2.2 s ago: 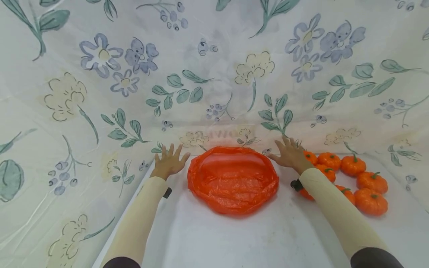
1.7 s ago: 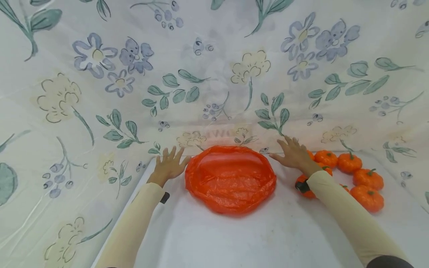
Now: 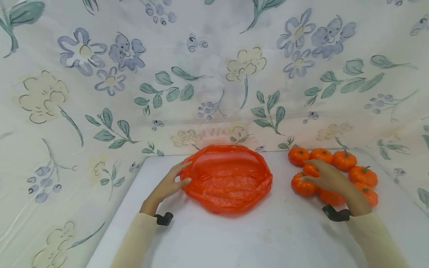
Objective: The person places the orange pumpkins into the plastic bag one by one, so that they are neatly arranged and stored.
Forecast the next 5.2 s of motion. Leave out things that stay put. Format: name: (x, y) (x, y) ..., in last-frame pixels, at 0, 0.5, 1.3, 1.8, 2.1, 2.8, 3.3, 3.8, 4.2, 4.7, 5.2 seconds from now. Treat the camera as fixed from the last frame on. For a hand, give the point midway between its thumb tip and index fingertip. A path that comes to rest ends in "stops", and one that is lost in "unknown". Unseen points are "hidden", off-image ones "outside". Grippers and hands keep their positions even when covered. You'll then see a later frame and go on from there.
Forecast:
small orange pumpkin: (304, 185) (304, 185) (301, 183) (299, 181) (295, 177) (287, 170) (280, 169) (266, 165) (254, 163) (240, 160) (228, 162)
left hand: (182, 170) (182, 173) (184, 179) stops
right hand: (289, 171) (290, 177) (285, 182) (284, 181) (281, 178) (274, 170) (267, 170) (253, 166) (239, 163) (226, 160) (213, 163)

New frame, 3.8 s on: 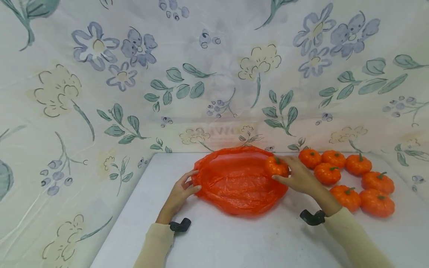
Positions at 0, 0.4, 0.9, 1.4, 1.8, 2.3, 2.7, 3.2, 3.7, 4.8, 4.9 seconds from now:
small orange pumpkin: (278, 167) (265, 164) (250, 160) (237, 162) (229, 165) (223, 167) (221, 166) stops
right hand: (263, 167) (249, 163) (235, 160) (222, 163) (214, 164) (209, 166) (207, 165) (206, 163) (205, 163) (218, 163) (220, 164)

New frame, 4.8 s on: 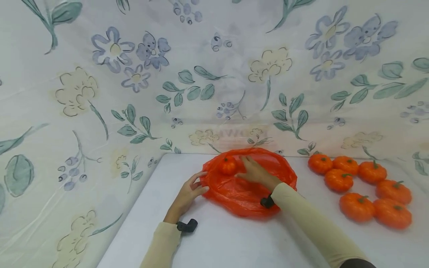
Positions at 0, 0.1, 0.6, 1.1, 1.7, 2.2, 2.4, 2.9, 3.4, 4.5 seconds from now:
right hand: (227, 165) (228, 166) (235, 166) (252, 172) (285, 180) (325, 188) (336, 189) (345, 195) (348, 203) (344, 209)

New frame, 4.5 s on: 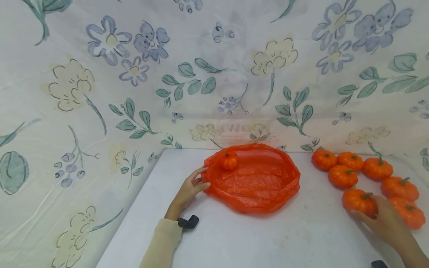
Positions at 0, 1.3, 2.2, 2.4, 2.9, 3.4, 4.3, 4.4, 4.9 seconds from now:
small orange pumpkin: (359, 203) (342, 184) (300, 160) (291, 157) (272, 154) (254, 154) (247, 161) stops
right hand: (348, 207) (328, 186) (288, 161) (279, 157) (260, 154) (243, 153) (235, 160) stops

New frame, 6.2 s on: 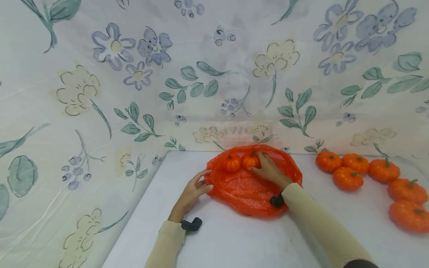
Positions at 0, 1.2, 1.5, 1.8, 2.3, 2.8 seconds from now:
right hand: (240, 159) (244, 160) (247, 160) (252, 161) (275, 166) (312, 172)

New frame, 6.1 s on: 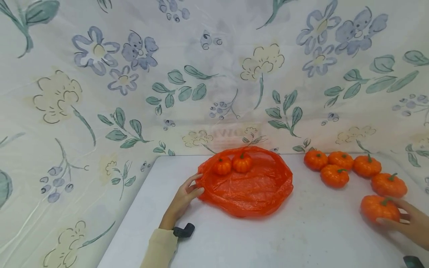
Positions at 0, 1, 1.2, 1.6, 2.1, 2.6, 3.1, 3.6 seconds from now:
small orange pumpkin: (380, 210) (323, 177) (308, 170) (279, 160) (256, 160) (236, 166) (227, 170) (222, 178)
right hand: (367, 208) (309, 176) (295, 168) (268, 159) (244, 160) (224, 163) (214, 168) (209, 176)

